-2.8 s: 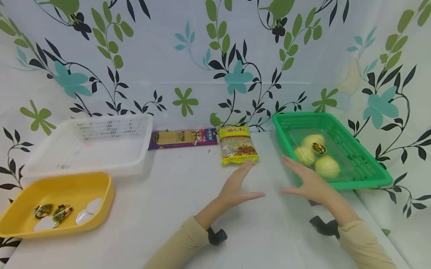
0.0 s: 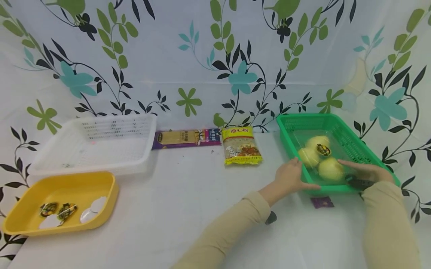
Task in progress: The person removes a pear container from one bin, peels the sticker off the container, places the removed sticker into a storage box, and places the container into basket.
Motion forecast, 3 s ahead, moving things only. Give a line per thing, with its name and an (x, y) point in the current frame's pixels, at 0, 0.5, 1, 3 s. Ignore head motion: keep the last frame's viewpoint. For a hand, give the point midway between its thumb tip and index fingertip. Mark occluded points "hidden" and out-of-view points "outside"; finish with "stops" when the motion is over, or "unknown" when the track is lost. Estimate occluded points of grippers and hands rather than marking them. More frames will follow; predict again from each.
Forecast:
clear plastic container of pears: hidden hidden (323, 156) (331, 146)
black and gold sticker with white back: (323, 149) (323, 149) (323, 149) (331, 137)

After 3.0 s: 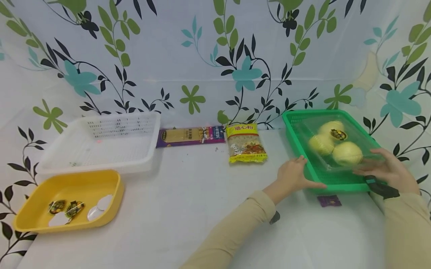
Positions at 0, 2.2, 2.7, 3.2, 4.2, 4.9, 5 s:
clear plastic container of pears: (339, 144) (314, 146) (297, 156) (271, 162) (233, 189) (221, 191) (221, 192)
black and gold sticker with white back: (339, 134) (318, 133) (301, 145) (274, 152) (235, 180) (221, 183) (221, 183)
left hand: (312, 173) (260, 160) (240, 161) (229, 160) (197, 192) (185, 204) (185, 206)
right hand: (362, 149) (345, 146) (323, 150) (297, 150) (263, 175) (248, 174) (248, 172)

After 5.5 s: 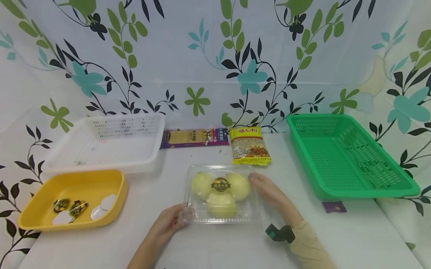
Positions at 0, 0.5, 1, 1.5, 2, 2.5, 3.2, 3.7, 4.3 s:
left hand: (184, 205) (186, 206) (185, 206) (185, 207) (178, 198) (177, 185) stops
right hand: (248, 176) (248, 179) (248, 179) (248, 181) (253, 175) (256, 176) stops

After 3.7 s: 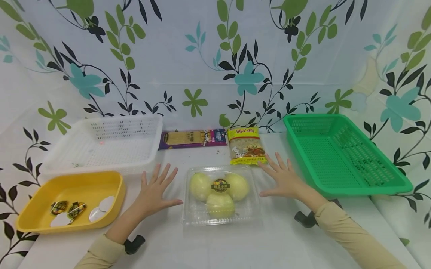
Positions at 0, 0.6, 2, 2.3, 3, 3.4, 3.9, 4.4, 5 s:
left hand: (177, 184) (176, 185) (178, 186) (181, 189) (186, 192) stops
right hand: (256, 177) (255, 175) (249, 176) (237, 180) (220, 186) (212, 186) stops

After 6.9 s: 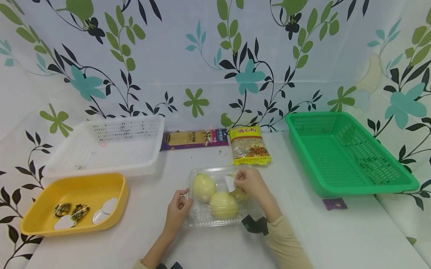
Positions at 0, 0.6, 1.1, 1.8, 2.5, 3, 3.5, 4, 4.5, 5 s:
black and gold sticker with white back: (230, 184) (233, 183) (235, 182) (237, 180) (212, 167) (178, 162) (146, 165) (120, 172) (113, 190) (103, 202)
left hand: (188, 194) (188, 194) (188, 194) (188, 194) (164, 193) (117, 198) (91, 207) (83, 218) stops
right hand: (233, 182) (237, 181) (240, 180) (243, 177) (217, 163) (184, 158) (152, 160) (129, 170) (122, 187) (112, 198)

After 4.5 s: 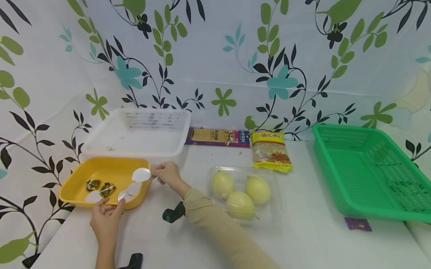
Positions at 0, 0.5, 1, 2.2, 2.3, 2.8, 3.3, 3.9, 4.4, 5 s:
black and gold sticker with white back: (141, 175) (131, 185) (125, 182) (134, 189) stops
left hand: (114, 197) (113, 198) (114, 198) (115, 197) (115, 197) (125, 187) (164, 182) (191, 188) (201, 193) (204, 200)
right hand: (149, 173) (139, 182) (133, 183) (132, 179) (131, 175) (160, 175) (214, 170) (284, 188) (281, 196) (275, 209)

